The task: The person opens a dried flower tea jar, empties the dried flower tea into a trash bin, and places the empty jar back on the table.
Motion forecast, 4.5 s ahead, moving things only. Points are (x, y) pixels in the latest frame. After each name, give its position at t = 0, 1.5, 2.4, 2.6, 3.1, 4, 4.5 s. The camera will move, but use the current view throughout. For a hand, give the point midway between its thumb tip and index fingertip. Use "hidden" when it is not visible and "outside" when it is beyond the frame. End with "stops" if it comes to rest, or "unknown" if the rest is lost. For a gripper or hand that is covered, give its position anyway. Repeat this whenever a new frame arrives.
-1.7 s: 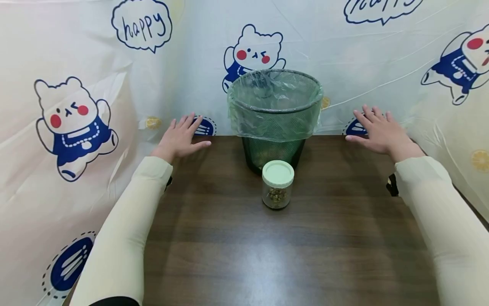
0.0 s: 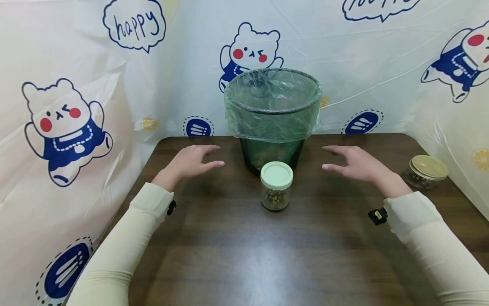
left hand: (214, 156) (258, 174) (271, 176) (271, 177) (271, 177) (270, 176) (265, 173)
right hand: (318, 157) (281, 180) (270, 184) stops

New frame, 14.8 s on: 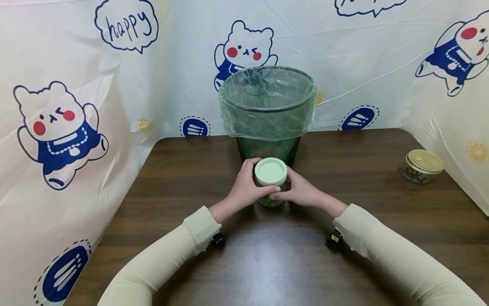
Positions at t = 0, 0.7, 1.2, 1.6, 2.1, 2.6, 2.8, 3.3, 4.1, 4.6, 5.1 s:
pale green jar lid: (270, 171) (271, 171) (271, 172) (271, 171) (271, 171) (271, 171) (271, 171) (271, 171) (267, 164) (251, 161) (238, 164)
left hand: (264, 174) (264, 169) (264, 172) (265, 173) (264, 174) (263, 169) (264, 171) (265, 172) (261, 164) (246, 162) (233, 164)

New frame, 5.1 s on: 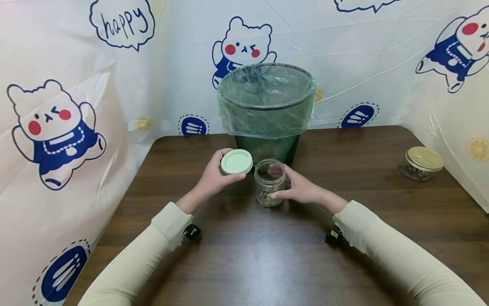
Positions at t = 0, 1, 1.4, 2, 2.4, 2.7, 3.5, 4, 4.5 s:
pale green jar lid: (237, 162) (243, 178) (244, 179) (245, 180) (244, 182) stops
left hand: (232, 163) (238, 179) (239, 181) (239, 184) (237, 185) (237, 186) (234, 177) (225, 153) (213, 117)

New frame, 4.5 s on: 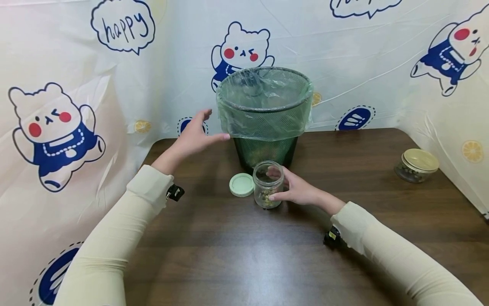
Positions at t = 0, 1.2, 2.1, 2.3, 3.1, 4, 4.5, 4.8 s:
clear jar of dried flower tea: (268, 186) (268, 186) (272, 184) (277, 179) (305, 153) (337, 112) (341, 89) (340, 75)
left hand: (212, 119) (216, 88) stops
right hand: (263, 182) (263, 182) (266, 181) (271, 176) (298, 152) (330, 108) (335, 85) (333, 75)

